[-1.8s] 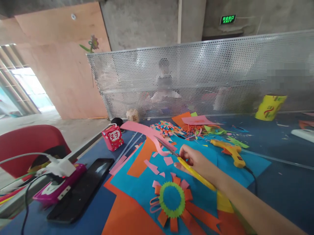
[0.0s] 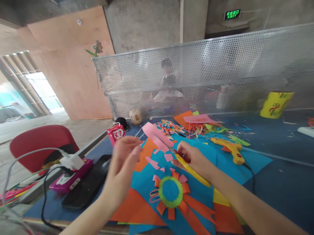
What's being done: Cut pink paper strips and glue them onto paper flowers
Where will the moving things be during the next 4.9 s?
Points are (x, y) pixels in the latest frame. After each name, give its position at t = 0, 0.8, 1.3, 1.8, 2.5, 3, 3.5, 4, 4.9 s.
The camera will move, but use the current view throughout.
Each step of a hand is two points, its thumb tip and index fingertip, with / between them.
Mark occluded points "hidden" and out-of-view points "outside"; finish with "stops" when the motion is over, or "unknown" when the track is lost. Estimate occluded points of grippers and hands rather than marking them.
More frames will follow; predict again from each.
long pink paper strip: (157, 136) (154, 136) (152, 136) (153, 138) (149, 135) (149, 136) (149, 136) stops
right hand: (171, 162)/(180, 157) (172, 162)/(180, 158) (171, 163)/(178, 159) (171, 163)/(180, 160) (170, 167)/(178, 158) (170, 167)/(179, 166) (171, 167)/(183, 165) stops

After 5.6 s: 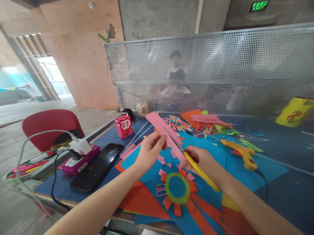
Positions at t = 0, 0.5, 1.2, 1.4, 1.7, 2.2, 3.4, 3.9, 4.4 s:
yellow-handled scissors: (190, 160) (190, 159) (189, 159) (189, 159) (189, 158) (189, 156) (195, 149) (200, 146) (197, 147)
long pink paper strip: (164, 130) (165, 131) (166, 131) (167, 133) (167, 134) (170, 136) (179, 147) (179, 147) (172, 150)
narrow pink paper strip: hidden hidden hidden hidden hidden hidden (172, 147) (153, 147) hidden
left hand: (167, 135)/(167, 144) (163, 134)/(164, 143) (163, 133)/(164, 143) (164, 135)/(165, 144) (167, 136)/(168, 145) (169, 138)/(169, 148) (167, 138)/(167, 146) (156, 140)/(160, 130) (164, 150)/(174, 147)
right hand: (178, 163)/(191, 161) (179, 163)/(191, 161) (179, 162)/(190, 160) (178, 162)/(190, 160) (178, 161)/(191, 161) (178, 160)/(189, 160) (184, 148)/(192, 155) (187, 141)/(196, 151) (184, 143)/(193, 150)

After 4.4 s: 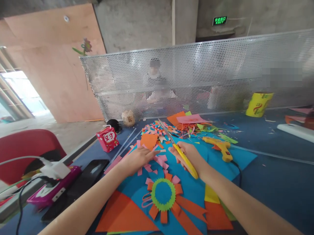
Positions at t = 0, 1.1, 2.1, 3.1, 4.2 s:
yellow-handled scissors: (179, 150) (179, 149) (178, 154) (174, 163) (175, 163)
long pink paper strip: (156, 157) (158, 155) (154, 149) (113, 129) (124, 136)
left hand: (150, 158)/(160, 152) (154, 160)/(156, 152) (154, 149)/(152, 151) (126, 133)/(124, 130) (132, 137)/(129, 133)
right hand: (167, 148)/(176, 153) (169, 151)/(176, 146) (166, 155)/(172, 150) (166, 164)/(171, 158) (165, 167)/(173, 162)

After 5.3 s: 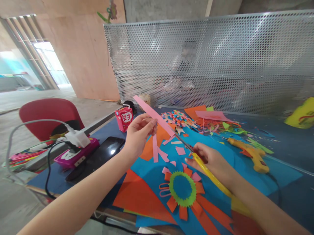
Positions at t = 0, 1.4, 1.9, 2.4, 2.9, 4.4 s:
long pink paper strip: (154, 116) (155, 117) (159, 117) (158, 118) (159, 119) (162, 122)
left hand: (158, 121)/(154, 117) (157, 121)/(155, 118) (161, 123)/(157, 119) (160, 123)/(157, 121) (160, 123)/(157, 122) (164, 127)/(161, 129)

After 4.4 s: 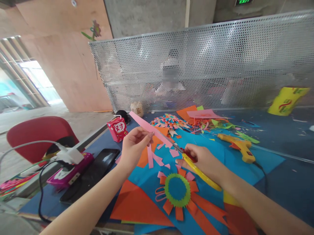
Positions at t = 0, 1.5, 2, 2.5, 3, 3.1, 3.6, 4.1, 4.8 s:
long pink paper strip: (151, 129) (152, 132) (148, 127) (155, 133) stops
left hand: (153, 134)/(150, 136) (153, 134)/(149, 136) (152, 132)/(150, 136) (155, 134)/(152, 137) (156, 135)/(154, 138) (156, 135)/(155, 139) (156, 134)/(156, 139) stops

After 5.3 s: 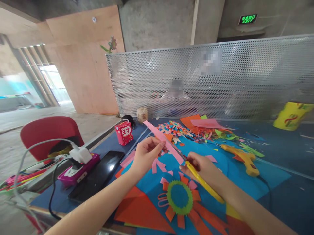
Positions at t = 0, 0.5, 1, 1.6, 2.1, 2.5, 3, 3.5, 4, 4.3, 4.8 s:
left hand: (166, 142)/(163, 147) (166, 142)/(163, 148) (161, 138)/(161, 145) (163, 140)/(164, 146) (165, 142)/(165, 150) (166, 145)/(166, 152) (166, 145)/(167, 151) (161, 140)/(160, 148) (163, 141)/(163, 150) (165, 143)/(166, 152) (167, 144)/(167, 154)

